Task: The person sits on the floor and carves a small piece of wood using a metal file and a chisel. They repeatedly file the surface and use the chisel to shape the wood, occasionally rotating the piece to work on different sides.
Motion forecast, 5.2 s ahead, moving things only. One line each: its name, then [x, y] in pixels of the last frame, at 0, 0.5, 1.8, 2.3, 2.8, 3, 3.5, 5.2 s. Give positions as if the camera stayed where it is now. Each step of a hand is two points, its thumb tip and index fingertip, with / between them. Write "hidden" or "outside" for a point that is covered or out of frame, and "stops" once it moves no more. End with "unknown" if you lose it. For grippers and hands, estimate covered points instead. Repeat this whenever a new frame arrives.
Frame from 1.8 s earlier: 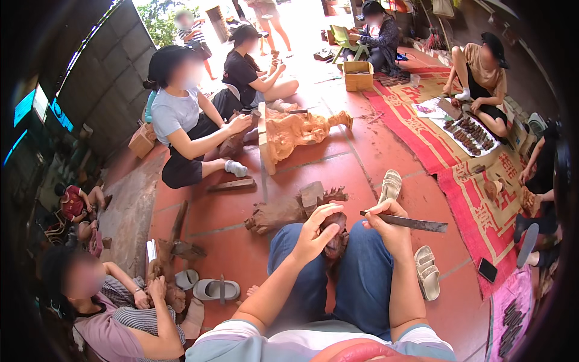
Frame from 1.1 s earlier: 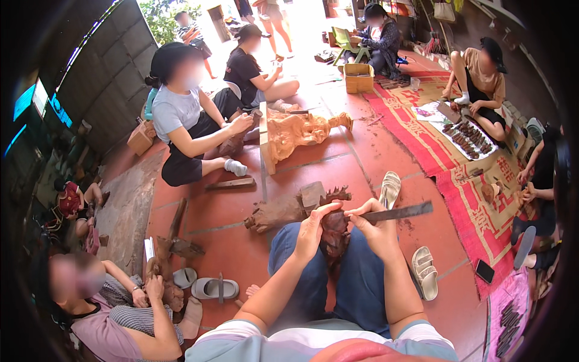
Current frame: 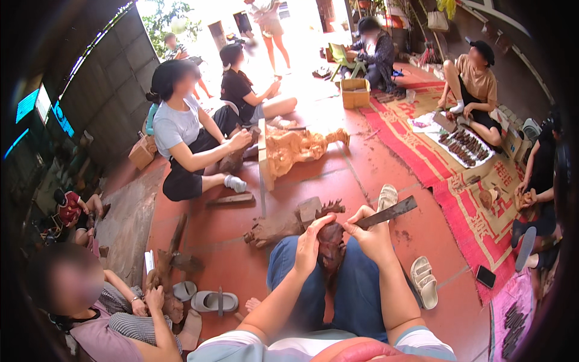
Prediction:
long flat metal file: [385, 214] [382, 218] [391, 221] [375, 217] [406, 217] [404, 234] [392, 232] [370, 213]
left hand: [310, 228]/[331, 217] [308, 230]/[331, 221] [314, 226]/[328, 221] [311, 226]/[330, 218] [314, 229]/[327, 220] [321, 232]/[330, 217] [306, 224]/[326, 218] [332, 237]/[333, 218]
right hand: [343, 224]/[351, 226] [339, 231]/[348, 231] [354, 223]/[359, 226] [339, 234]/[345, 231] [370, 221]/[375, 222] [368, 229]/[372, 230] [350, 233]/[358, 231] [337, 232]/[342, 231]

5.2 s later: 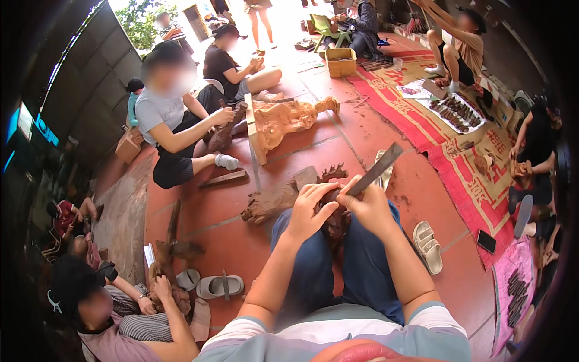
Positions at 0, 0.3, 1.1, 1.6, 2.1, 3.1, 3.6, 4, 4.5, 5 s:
long flat metal file: [372, 175] [369, 173] [378, 167] [380, 173] [379, 190] [391, 181] [396, 176] [403, 185] [372, 186] [357, 170]
left hand: [335, 204]/[333, 184] [335, 203]/[334, 186] [341, 195]/[334, 185] [343, 193]/[340, 189] [341, 198]/[339, 193] [346, 194]/[339, 185] [344, 191]/[341, 186] [311, 186]/[333, 179] [342, 205]/[341, 186] [338, 197]/[336, 183]
right hand: [340, 198]/[344, 197] [338, 197]/[341, 195] [343, 188]/[348, 186] [344, 194]/[348, 193] [342, 203]/[346, 200] [351, 187]/[354, 187] [353, 185]/[356, 186] [369, 185]/[370, 186] [341, 199]/[344, 197] [338, 191]/[339, 188]

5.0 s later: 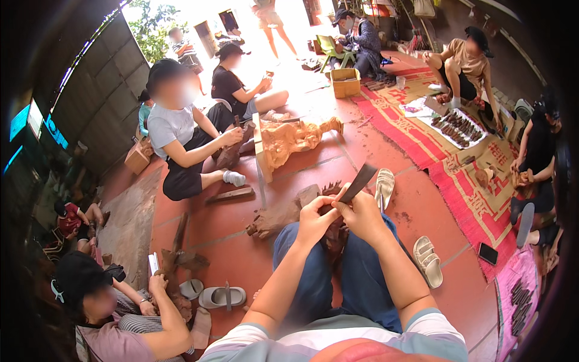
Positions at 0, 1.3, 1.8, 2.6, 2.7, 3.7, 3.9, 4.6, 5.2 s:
long flat metal file: [356, 186] [363, 192] [365, 184] [359, 188] [366, 178] [398, 181] [376, 195] [372, 177] [374, 187]
left hand: [338, 211]/[337, 198] [338, 211]/[340, 201] [339, 208]/[339, 200] [336, 211]/[338, 202] [338, 207]/[339, 200] [300, 200]/[321, 196] [295, 204]/[319, 198] [304, 207]/[326, 201] [308, 209]/[326, 204]
right hand: [338, 205]/[339, 202] [337, 209]/[340, 207] [342, 205]/[344, 200] [339, 208]/[341, 207] [340, 201]/[344, 200] [365, 189]/[365, 192] [340, 213]/[343, 213] [340, 206]/[343, 202] [338, 209]/[342, 207]

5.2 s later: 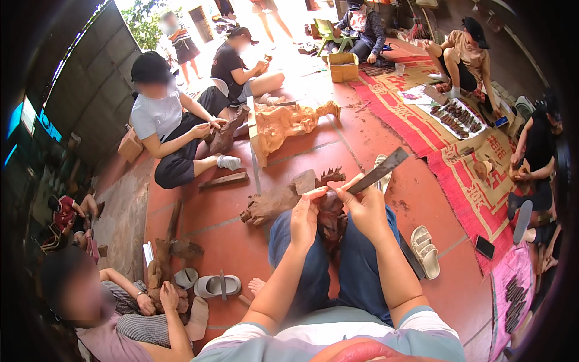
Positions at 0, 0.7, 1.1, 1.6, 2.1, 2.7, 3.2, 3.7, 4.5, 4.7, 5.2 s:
long flat metal file: [375, 175] [388, 208] [377, 210] [388, 204] [387, 206] [394, 214] [381, 219] [373, 221] [395, 203] [394, 203] [391, 204]
right hand: [336, 197]/[340, 194] [347, 208]/[353, 204] [335, 218]/[340, 212] [350, 208]/[355, 204] [356, 209]/[361, 205] [357, 206]/[360, 203] [350, 211]/[352, 209] [340, 218]/[341, 215] [364, 199]/[369, 196] [346, 214]/[348, 212] [355, 205]/[359, 203]

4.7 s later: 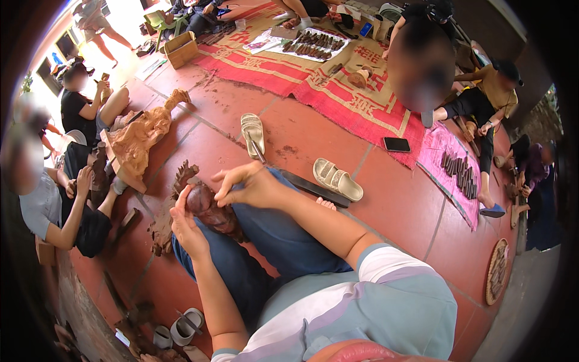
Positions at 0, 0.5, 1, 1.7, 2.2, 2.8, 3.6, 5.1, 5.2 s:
long flat metal file: [265, 165] [262, 168] [283, 146] [282, 153] [281, 156] [258, 189] [268, 184] [272, 179] [261, 198]
left hand: [168, 210]/[188, 188] [169, 209]/[188, 187] [173, 206]/[192, 184] [219, 196]/[197, 184] [216, 198]/[204, 186] [219, 208]/[207, 186] [231, 201]/[210, 185] [294, 229]/[262, 206] [295, 232]/[265, 210]
right hand: [223, 204]/[223, 201] [225, 191]/[227, 186] [248, 154]/[248, 148] [256, 155]/[250, 153] [253, 166]/[252, 160] [229, 209]/[227, 204] [239, 200]/[237, 199] [240, 195]/[245, 188] [236, 207]/[237, 200]

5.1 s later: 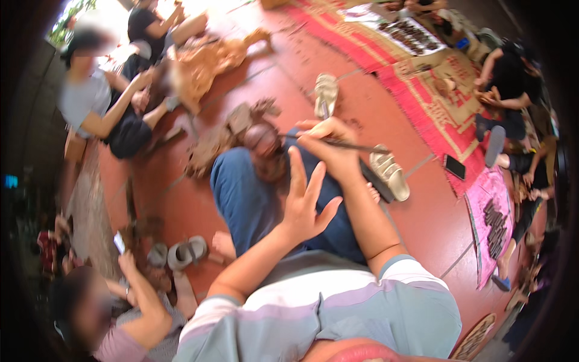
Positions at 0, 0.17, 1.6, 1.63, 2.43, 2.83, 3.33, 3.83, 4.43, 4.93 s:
long flat metal file: [337, 143] [318, 156] [339, 135] [344, 132] [324, 146] [324, 141] [327, 144] [345, 134] [342, 138] [333, 138]
left hand: [336, 201]/[318, 164] [336, 204]/[319, 169] [343, 196]/[346, 165] [345, 195]/[351, 162] [343, 211]/[340, 182] [342, 213]/[337, 177] [348, 210]/[339, 179] [349, 208]/[352, 174] [344, 218]/[347, 181] [349, 214]/[348, 175]
right hand: [298, 146]/[306, 140] [290, 156]/[295, 149] [306, 136]/[312, 134] [313, 129]/[320, 128] [286, 150]/[292, 147] [287, 144]/[292, 143] [291, 147]/[298, 144] [308, 132]/[314, 130] [300, 133]/[308, 132] [298, 138]/[306, 134]

